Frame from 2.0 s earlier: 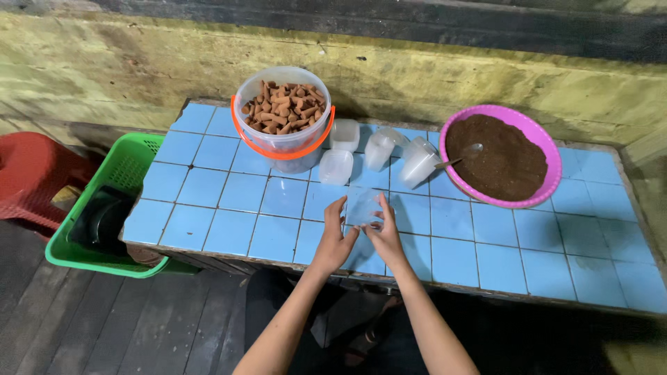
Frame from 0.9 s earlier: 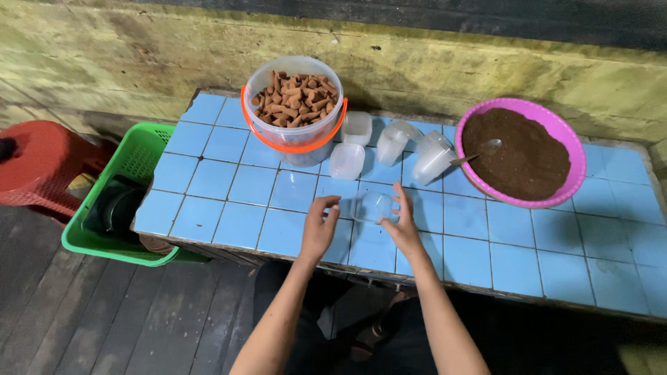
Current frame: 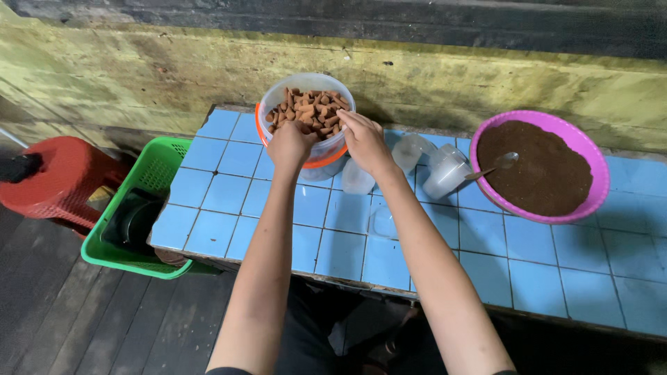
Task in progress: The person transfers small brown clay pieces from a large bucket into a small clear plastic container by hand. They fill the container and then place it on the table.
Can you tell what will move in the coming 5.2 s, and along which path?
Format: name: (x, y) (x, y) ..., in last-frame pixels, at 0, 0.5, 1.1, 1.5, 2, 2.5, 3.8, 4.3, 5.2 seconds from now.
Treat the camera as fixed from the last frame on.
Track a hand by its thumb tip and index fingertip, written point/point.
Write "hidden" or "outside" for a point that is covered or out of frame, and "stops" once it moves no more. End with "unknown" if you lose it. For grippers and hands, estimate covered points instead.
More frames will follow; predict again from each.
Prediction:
small brown clay cone: hidden hidden hidden hidden hidden (333, 111) (394, 213) (386, 216) (382, 217)
left hand: (318, 139)/(310, 137) (313, 134)/(307, 136) (311, 133)/(305, 135) (310, 132)/(305, 135) (309, 133)/(305, 134) (309, 134)/(305, 133) (368, 215)/(368, 212) (370, 219)/(369, 217) (373, 220)/(370, 211)
right hand: (347, 127)/(336, 111) (335, 126)/(337, 120) (330, 129)/(331, 129) (325, 127)/(333, 127) (333, 126)/(341, 123) (336, 119)/(334, 109) (394, 215)/(390, 204) (388, 222)/(386, 218) (383, 215)/(383, 207)

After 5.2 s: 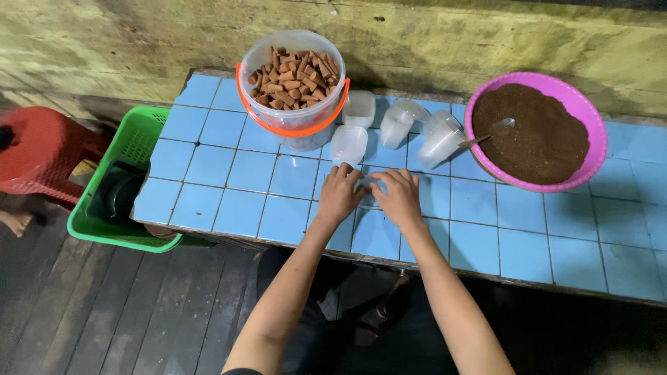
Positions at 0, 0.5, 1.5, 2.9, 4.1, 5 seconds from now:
clear bucket with orange handle: (293, 89) (293, 89) (283, 104) (279, 123) stops
left hand: (363, 190)/(359, 180) (256, 109)/(256, 114) (249, 127)/(249, 138) (274, 138)/(266, 123) (272, 136)/(269, 132) (265, 130)/(267, 126)
right hand: (372, 184)/(372, 176) (347, 133)/(348, 108) (332, 140)/(318, 125) (302, 127)/(287, 113) (306, 129)/(300, 122) (306, 124)/(304, 110)

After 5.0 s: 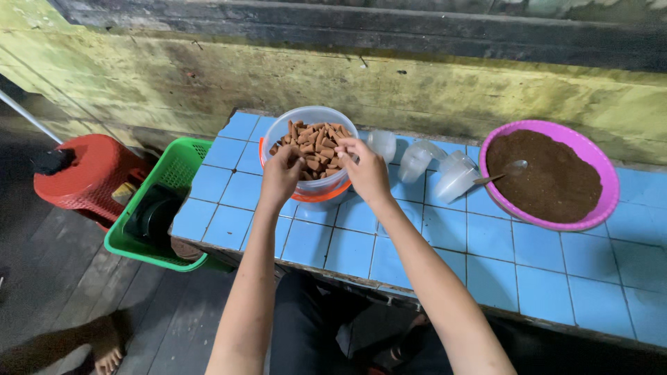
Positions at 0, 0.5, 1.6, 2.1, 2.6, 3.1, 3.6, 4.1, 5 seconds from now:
small brown clay cone: (340, 151) (398, 185) (415, 231) (394, 228) (393, 224) hidden hidden hidden hidden
left hand: (303, 160)/(305, 157) (296, 156)/(297, 151) (380, 214)/(381, 212) (385, 225)/(380, 222) (385, 224)/(381, 221) (385, 226)/(380, 222) (383, 225)/(378, 222) (382, 228)/(378, 224) (379, 215)/(373, 217)
right hand: (341, 155)/(339, 144) (401, 181)/(402, 170) (417, 229)/(416, 220) (397, 233)/(396, 228) (396, 230)/(395, 224) (394, 229)/(392, 223) (394, 228)/(393, 225) (394, 227)/(394, 223) (401, 208)/(394, 204)

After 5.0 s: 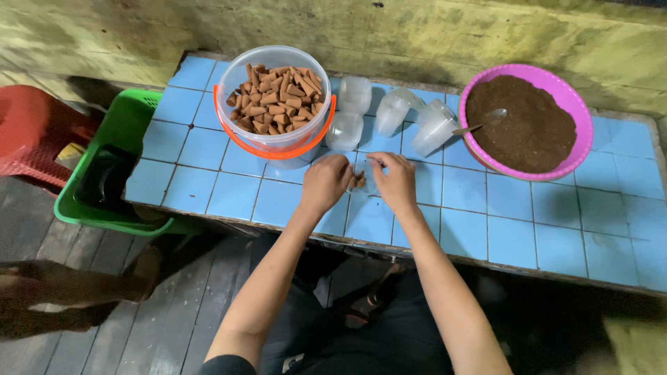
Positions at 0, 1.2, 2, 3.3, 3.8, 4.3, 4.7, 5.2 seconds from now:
small brown clay cone: hidden hidden hidden hidden hidden (273, 107) (347, 154) (350, 177)
small brown clay cone: hidden hidden hidden hidden (303, 104) (344, 118) (376, 158) (370, 182)
left hand: (351, 168)/(344, 171) (253, 116)/(253, 106) (256, 120)/(254, 113) (259, 115)/(250, 112) (252, 108)/(245, 104) (277, 109)/(272, 104) (340, 156)/(340, 151) (346, 181)/(346, 177)
right hand: (374, 160)/(366, 157) (314, 105)/(310, 103) (296, 113)/(298, 108) (295, 102)/(290, 96) (308, 109)/(303, 97) (348, 123)/(351, 113) (383, 161)/(384, 152) (379, 180)/(375, 176)

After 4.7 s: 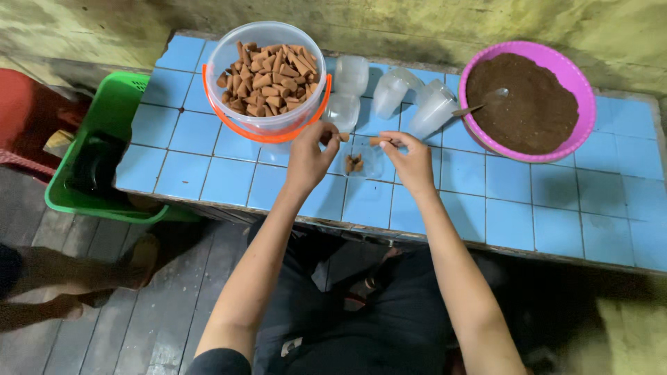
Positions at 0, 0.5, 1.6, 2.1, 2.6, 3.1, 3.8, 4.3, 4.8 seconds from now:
small brown clay cone: (344, 136) (348, 161) hidden hidden hidden hidden hidden hidden hidden
small brown clay cone: (374, 141) (368, 166) hidden hidden hidden hidden hidden hidden hidden
left hand: (337, 139)/(337, 134) (343, 166)/(344, 161) (350, 172)/(345, 168) (350, 175)/(346, 168) (347, 172)/(343, 169) (347, 171)/(343, 169) (348, 170)/(343, 170) (341, 170)/(337, 169) (350, 179)/(345, 178)
right hand: (382, 144)/(382, 134) (377, 164)/(373, 160) (363, 171)/(366, 171) (361, 174)/(365, 173) (358, 173)/(364, 174) (362, 177)/(364, 176) (362, 174)/(364, 174) (355, 174)/(364, 176) (355, 173)/(361, 174)

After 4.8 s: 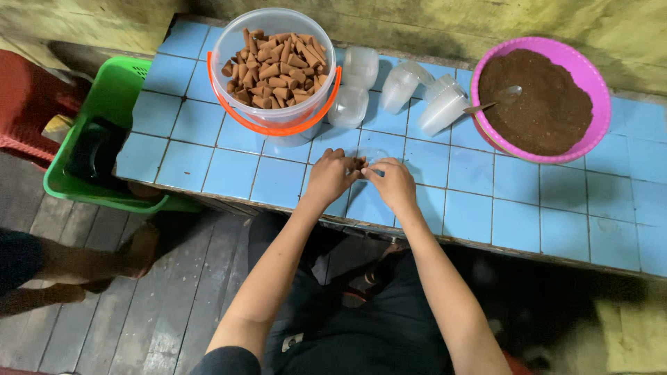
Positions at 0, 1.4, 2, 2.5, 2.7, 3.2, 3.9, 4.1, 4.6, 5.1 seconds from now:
left hand: (357, 174)/(351, 173) (349, 165)/(344, 158) (351, 169)/(345, 155) (337, 162)/(333, 166) (326, 145)/(327, 152) (248, 69)/(245, 61) (265, 80)/(255, 76) (263, 80)/(252, 75) stops
right hand: (362, 168)/(368, 169) (377, 167)/(373, 165) (375, 170)/(373, 165) (373, 150)/(380, 158) (367, 129)/(365, 131) (321, 84)/(304, 71) (307, 82)/(288, 72) (297, 83)/(296, 79) (302, 84)/(296, 75) (297, 74)/(291, 55)

